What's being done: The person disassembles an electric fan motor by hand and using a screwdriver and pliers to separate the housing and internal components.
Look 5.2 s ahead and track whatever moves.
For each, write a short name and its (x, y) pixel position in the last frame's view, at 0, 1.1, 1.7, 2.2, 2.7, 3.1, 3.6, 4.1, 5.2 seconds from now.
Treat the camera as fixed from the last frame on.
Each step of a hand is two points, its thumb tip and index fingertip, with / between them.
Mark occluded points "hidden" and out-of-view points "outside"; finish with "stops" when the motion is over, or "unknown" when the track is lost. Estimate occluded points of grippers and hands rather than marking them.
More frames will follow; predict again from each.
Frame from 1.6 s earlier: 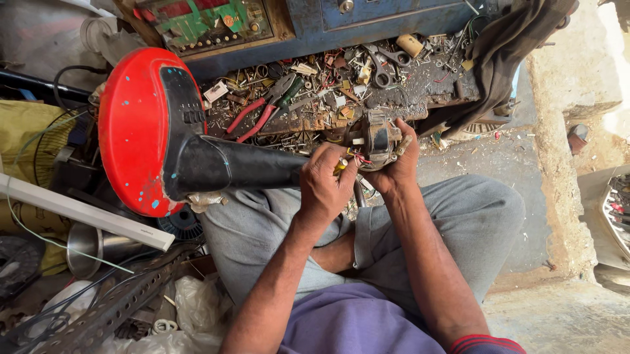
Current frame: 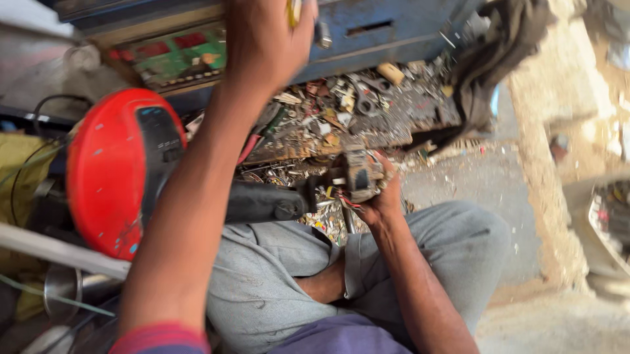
red and black table fan stand: (148, 182) (167, 187) (157, 184) (155, 179) (151, 179) (118, 140) (141, 159) (152, 171) (160, 196)
fan motor body with copper windings: (345, 179) (348, 170) (342, 172) (343, 169) (360, 173) (360, 171) (356, 169) (355, 171) (356, 175)
metal motor end cover with gearbox: (364, 175) (369, 169) (362, 174) (363, 170) (366, 169) (338, 183) (348, 197) (310, 225) (218, 301)
yellow-handled screwdriver: hidden hidden hidden hidden (340, 153) (275, 179) hidden hidden hidden
right hand: (376, 150)/(349, 151) (377, 145)/(361, 144) (376, 146)/(358, 144) (374, 147)/(357, 143) (378, 144)/(355, 143) (379, 146)/(355, 148) stops

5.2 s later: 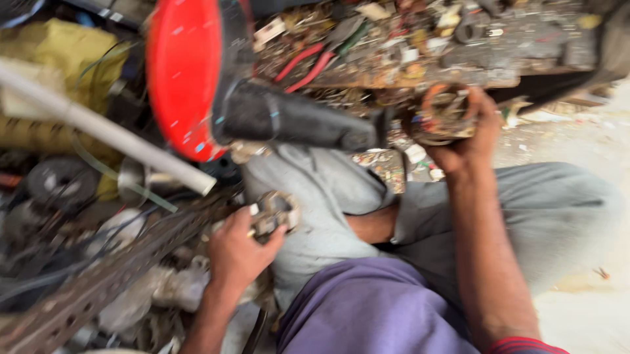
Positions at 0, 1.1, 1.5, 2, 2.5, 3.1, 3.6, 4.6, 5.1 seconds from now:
red and black table fan stand: (231, 98) (228, 70) (228, 72) (228, 75) (237, 60) (242, 37) (236, 32) (329, 126) (327, 132)
fan motor body with copper windings: (445, 113) (449, 104) (455, 103) (452, 104) (443, 106) (438, 107) (436, 113) (430, 111) (435, 114)
metal motor end cover with gearbox: (274, 213) (490, 91) (477, 86) (477, 86) (504, 85) (509, 89) (504, 93) (482, 81) (494, 91)
yellow-handled screwdriver: hidden (463, 79) (456, 57) (458, 52) (493, 49) (510, 49) (509, 53) (493, 46) (506, 58)
left hand: (283, 228)/(255, 210) (475, 116)/(473, 53) (465, 97)/(451, 51) (461, 95)/(469, 41) (478, 101)/(518, 37) (483, 98)/(526, 43) (476, 100)/(522, 51) (451, 101)/(500, 49) (463, 110)/(513, 55)
right hand: (476, 89)/(447, 84) (482, 77)/(454, 76) (481, 80)/(450, 76) (482, 80)/(448, 74) (477, 81)/(450, 75) stops

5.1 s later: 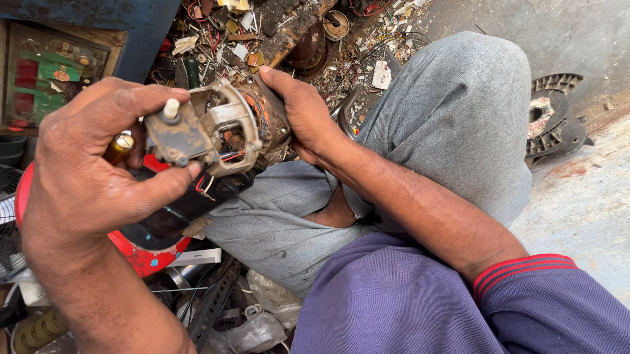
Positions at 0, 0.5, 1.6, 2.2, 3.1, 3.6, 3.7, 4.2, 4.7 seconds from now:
red and black table fan stand: (157, 231) (51, 203) (103, 233) (105, 227) (105, 213) (107, 216) (105, 215) (100, 223) (86, 227)
fan motor body with copper windings: (264, 120) (265, 122) (249, 119) (246, 119) (253, 107) (253, 109) (251, 108) (244, 114) (254, 113)
metal motor end cover with gearbox: (202, 128) (234, 128) (266, 113) (258, 107) (266, 95) (267, 96) (265, 96) (259, 102) (270, 105)
yellow-handled screwdriver: (121, 146) (178, 152) (189, 225) (260, 238) (193, 67) stops
red-handled pliers: hidden hidden (168, 124) (168, 124) (168, 124) (168, 84) (170, 82) (152, 139) (32, 147)
left hand: (190, 168)/(174, 96) (230, 170)/(215, 97) (229, 203)/(179, 170) (268, 241)/(280, 223) (180, 67)/(175, 61) (192, 115)/(169, 90) (197, 118)/(172, 94) (193, 109)/(181, 96) (96, 141)/(61, 139)
right hand: (269, 69)/(251, 84) (266, 71)/(245, 90) (255, 77)/(242, 88) (250, 69)/(231, 88) (262, 64)/(243, 77) (261, 63)/(245, 76) (260, 63)/(245, 75) (255, 62)/(241, 75) (260, 66)/(239, 85)

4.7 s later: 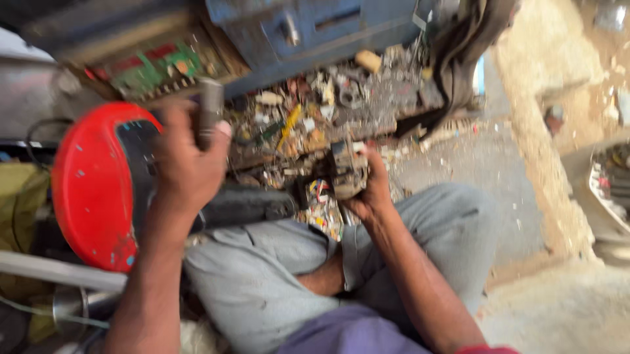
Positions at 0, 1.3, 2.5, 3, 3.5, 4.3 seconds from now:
red-handled pliers: (205, 113) (291, 260) (249, 115) (231, 125) stops
left hand: (222, 131)/(199, 115) (308, 255)/(316, 228) (241, 126)/(254, 105) outside (237, 40)/(239, 36) (288, 151)/(291, 146)
right hand: (363, 144)/(332, 146) (369, 140)/(340, 135) (364, 149)/(342, 144) (363, 146)/(339, 142) (360, 142)/(331, 144) (356, 146)/(328, 144)

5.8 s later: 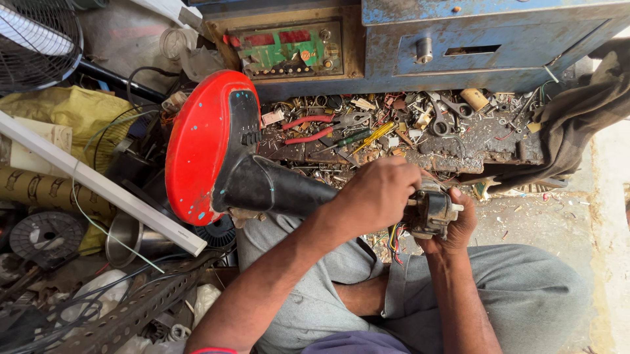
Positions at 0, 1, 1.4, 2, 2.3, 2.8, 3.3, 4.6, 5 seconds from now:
red and black table fan stand: (234, 167) (224, 157) (245, 147) (285, 163) (293, 166) (288, 166) (286, 162) stops
fan motor body with copper windings: (417, 208) (412, 197) (423, 193) (425, 204) (425, 210) (426, 211) (424, 211) (424, 211) (431, 212)
metal motor end cover with gearbox: (436, 209) (434, 199) (438, 200) (438, 189) (438, 184) (440, 180) (437, 180) (439, 178) (436, 184)
right hand: (457, 190)/(418, 172) (453, 183)/(427, 174) (463, 179)/(435, 172) (460, 179)/(436, 170) (456, 177)/(431, 170) (458, 176)/(427, 168) (457, 176)/(427, 168) (457, 176)/(431, 169) (458, 177)/(433, 168)

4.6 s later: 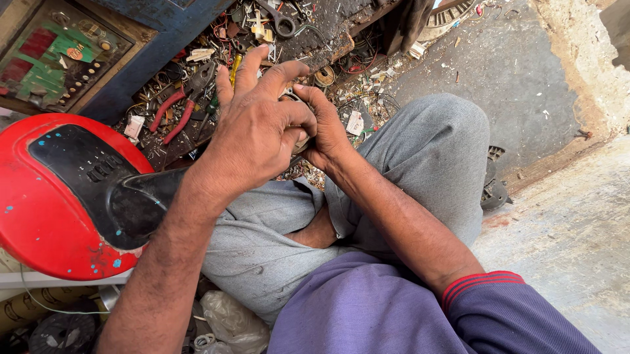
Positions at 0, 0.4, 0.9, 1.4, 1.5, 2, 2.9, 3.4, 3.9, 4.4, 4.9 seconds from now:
red and black table fan stand: (106, 195) (105, 195) (106, 204) (99, 208) (90, 211) (108, 201) (111, 208) (115, 211) (112, 206) (94, 166) (93, 167)
fan motor body with copper windings: (299, 140) (305, 135) (292, 130) (280, 126) (281, 132) (285, 131) (283, 136) (282, 136) (302, 126) (268, 125) (269, 126)
metal motor end cover with gearbox: (290, 98) (293, 106) (296, 115) (299, 124) (302, 128) (302, 123) (301, 128) (301, 128) (310, 118) (288, 121) (289, 127)
yellow-handled screwdriver: (235, 69) (235, 69) (235, 69) (235, 69) (235, 69) (229, 65) (120, 176) (140, 172) hidden hidden hidden
left hand: (302, 131)/(310, 133) (298, 116)/(300, 124) (313, 119)/(305, 112) (162, 119)/(159, 99) (123, 96)/(117, 84) (232, 76)/(236, 74) (192, 181)/(185, 158) (202, 173)/(198, 153) (225, 156)/(216, 148) (219, 134)/(221, 129) (236, 131)/(229, 119)
right hand: (302, 85)/(281, 94) (300, 87)/(282, 92) (282, 112)/(276, 89) (306, 89)/(281, 100) (308, 93)/(282, 105) (305, 88)/(277, 94) (306, 94)/(277, 95) (307, 94)/(280, 95) (310, 91)/(292, 95) (305, 89)/(284, 96) (305, 94)/(283, 102)

